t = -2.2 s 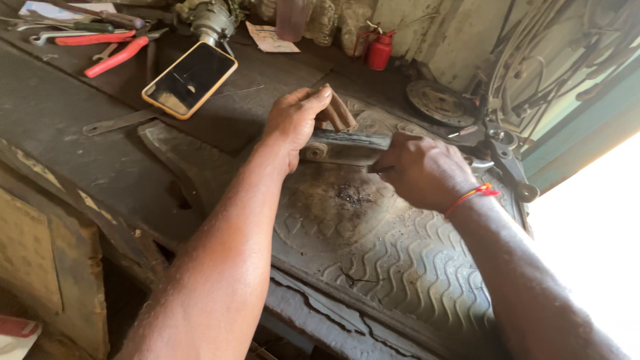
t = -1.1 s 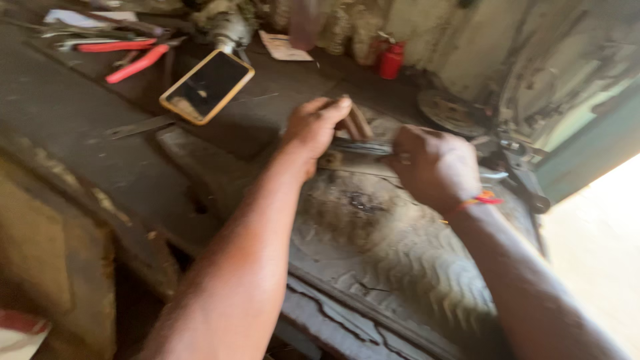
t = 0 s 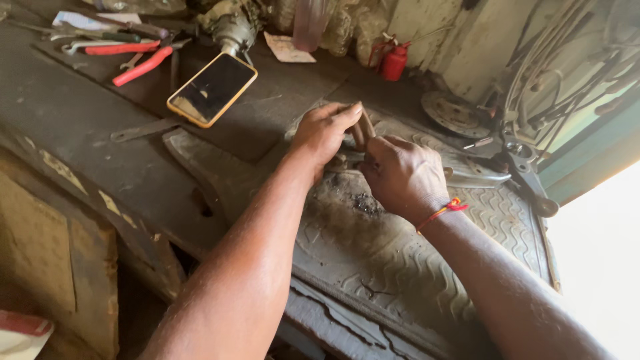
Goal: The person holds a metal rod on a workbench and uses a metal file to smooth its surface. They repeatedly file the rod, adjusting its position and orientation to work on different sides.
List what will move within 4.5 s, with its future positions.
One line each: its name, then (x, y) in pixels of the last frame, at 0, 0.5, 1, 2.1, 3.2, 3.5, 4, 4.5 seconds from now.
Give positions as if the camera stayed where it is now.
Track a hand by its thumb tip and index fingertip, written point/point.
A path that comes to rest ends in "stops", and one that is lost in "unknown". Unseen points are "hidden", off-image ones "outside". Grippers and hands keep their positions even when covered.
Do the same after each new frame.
long grey metal rod with end brackets: (358, 155) (355, 157) (357, 159) (373, 167) (366, 164) (369, 165) (363, 164) (355, 156)
flat dark metal file: (366, 158) (370, 151) (373, 157) (398, 138) (403, 174) (407, 145) (405, 163) (382, 169)
left hand: (360, 106)/(364, 124) (352, 104)/(356, 115) (354, 102)/(362, 122) (337, 99)/(346, 117) (338, 91)/(340, 105) (339, 92)/(341, 106) (341, 93)/(344, 108) (344, 94)/(346, 109)
right hand: (360, 168)/(372, 158) (365, 161)/(380, 156) (365, 162)/(380, 160) (388, 142)/(399, 131) (379, 180)/(380, 172) (389, 154)/(398, 144) (375, 170)/(372, 163) (356, 172)/(359, 167)

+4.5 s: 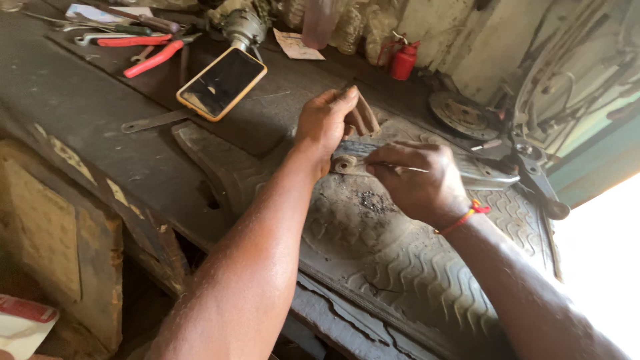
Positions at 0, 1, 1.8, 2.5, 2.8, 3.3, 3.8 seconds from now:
long grey metal rod with end brackets: (364, 153) (369, 160) (360, 154) (359, 150) (358, 147) (358, 150) (375, 160)
flat dark metal file: (392, 166) (410, 161) (395, 169) (390, 151) (397, 144) (388, 150) (383, 134)
right hand: (366, 169)/(369, 164) (379, 159)/(379, 153) (365, 166)/(366, 159) (368, 162)/(370, 156) (371, 156)/(374, 147) (366, 165)/(368, 157) (403, 157)/(407, 148)

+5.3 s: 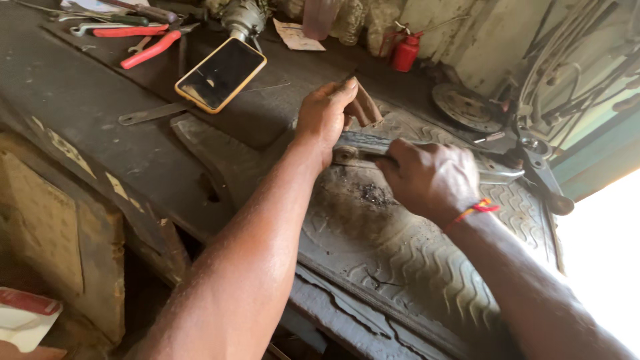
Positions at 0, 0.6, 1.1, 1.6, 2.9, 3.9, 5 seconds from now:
long grey metal rod with end brackets: (372, 145) (372, 144) (377, 143) (377, 144) (385, 146) stops
flat dark metal file: (372, 156) (369, 155) (375, 153) (375, 156) (386, 158) (386, 163) (433, 126)
left hand: (354, 81)/(358, 93) (357, 83)/(361, 96) (355, 80)/(358, 91) (365, 82)/(369, 98) (358, 97)/(347, 102) (350, 93)/(341, 100) (351, 93)/(342, 101)
right hand: (377, 164)/(394, 162) (373, 162)/(388, 159) (382, 161)/(401, 161) (379, 167)/(396, 162) (413, 167)/(408, 160) (406, 175)/(405, 165) (439, 122)/(443, 114)

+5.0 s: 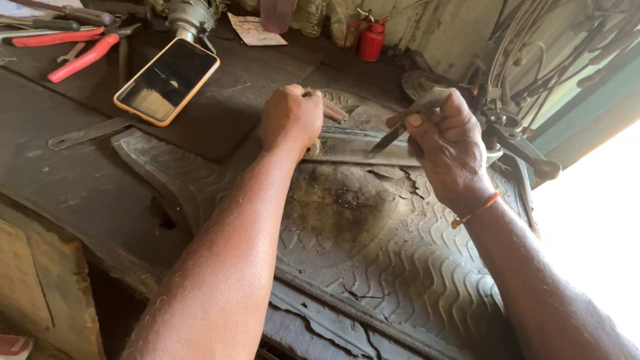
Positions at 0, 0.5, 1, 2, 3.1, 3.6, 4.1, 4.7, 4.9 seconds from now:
long grey metal rod with end brackets: (358, 146) (353, 145) (351, 146) (353, 144) (347, 142) (354, 148) (351, 152) (347, 152) (347, 156)
flat dark metal file: (405, 123) (410, 131) (403, 134) (393, 138) (377, 134) (389, 122) (364, 119) (358, 118) (356, 122)
right hand: (411, 119)/(415, 109) (402, 136)/(416, 120) (394, 136)/(412, 121) (388, 143)/(400, 128) (369, 141)/(385, 125) (373, 121)/(395, 109) (349, 131)/(365, 117) (338, 134)/(348, 112) (339, 136)/(351, 121)

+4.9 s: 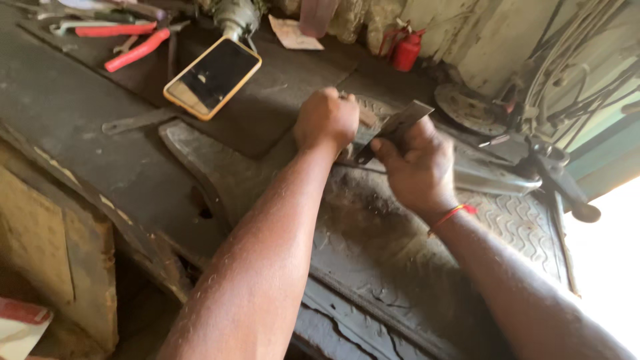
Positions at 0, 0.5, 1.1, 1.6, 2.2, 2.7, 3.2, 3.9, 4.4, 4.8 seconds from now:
long grey metal rod with end brackets: (376, 163) (367, 153) (372, 154) (371, 154) (361, 154) (362, 145) stops
flat dark metal file: (394, 130) (393, 142) (416, 149) (415, 157) (400, 150) (395, 153) (402, 138) (394, 154) (394, 155) (403, 149)
right hand: (375, 142)/(389, 129) (375, 154)/(381, 145) (386, 158)/(393, 148) (387, 168)/(382, 155) (372, 152)/(369, 146) (369, 155)/(367, 147) (374, 149)/(370, 147) (370, 150)/(370, 144) (373, 150)/(371, 144) (378, 148)/(375, 142)

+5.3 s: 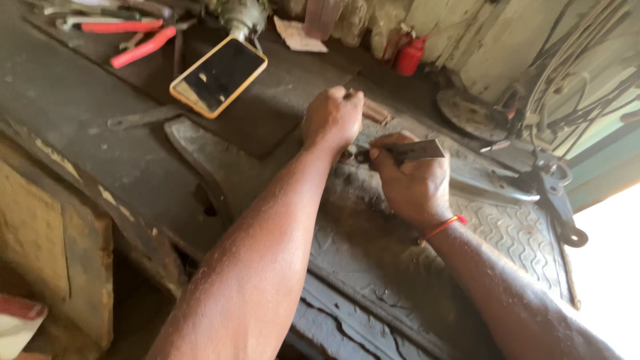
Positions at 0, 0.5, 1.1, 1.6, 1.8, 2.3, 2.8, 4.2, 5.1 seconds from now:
long grey metal rod with end brackets: (366, 141) (365, 139) (364, 145) (368, 149) (372, 151) (372, 151) (374, 151) stops
flat dark metal file: (402, 152) (403, 149) (404, 147) (403, 156) (408, 154) (410, 159) (411, 161) (416, 161) (428, 156)
right hand: (374, 149)/(371, 144) (373, 151)/(371, 144) (378, 153)/(375, 145) (383, 158)/(381, 150) (390, 155)/(389, 149) (393, 159)/(390, 151) (395, 163)/(394, 156) (398, 165)/(396, 159) (416, 157)/(410, 152)

